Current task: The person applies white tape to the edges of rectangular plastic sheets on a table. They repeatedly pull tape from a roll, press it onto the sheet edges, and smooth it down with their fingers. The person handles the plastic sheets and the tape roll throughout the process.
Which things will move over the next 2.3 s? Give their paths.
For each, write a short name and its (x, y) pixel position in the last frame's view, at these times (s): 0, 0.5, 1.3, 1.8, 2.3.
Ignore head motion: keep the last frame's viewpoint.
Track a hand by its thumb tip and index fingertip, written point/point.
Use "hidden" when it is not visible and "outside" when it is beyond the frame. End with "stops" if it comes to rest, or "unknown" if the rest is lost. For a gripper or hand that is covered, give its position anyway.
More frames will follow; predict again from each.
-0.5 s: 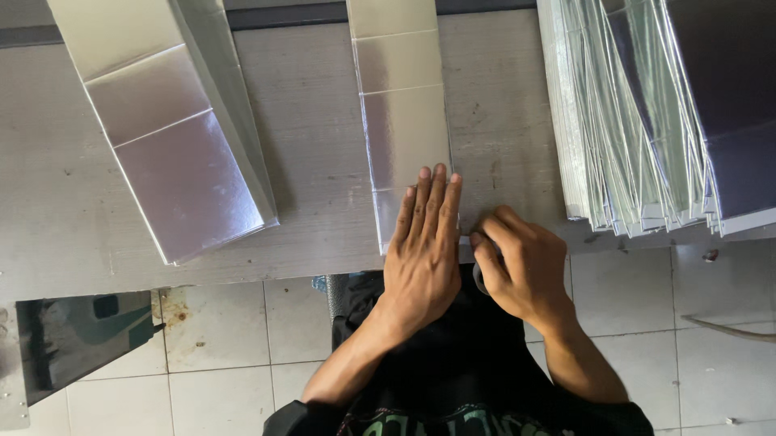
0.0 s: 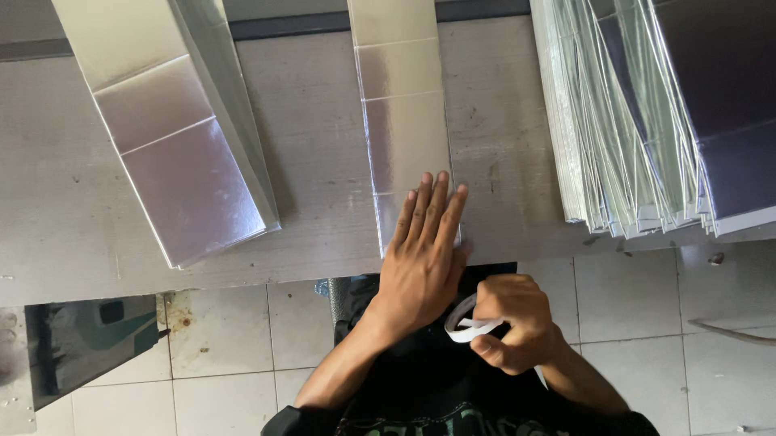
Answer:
white tape roll: (473, 320) (523, 282) (631, 348) outside hidden
silver creased plastic sheet: (405, 121) (405, 133) (549, 128) (764, 74) (765, 73)
left hand: (467, 244)/(464, 191) (451, 283)/(459, 237) (442, 289)/(422, 234) (442, 280)/(433, 230) (420, 282)/(410, 228)
right hand: (478, 342)/(484, 325) (501, 286)/(513, 287) (648, 331)/(673, 354) outside unknown

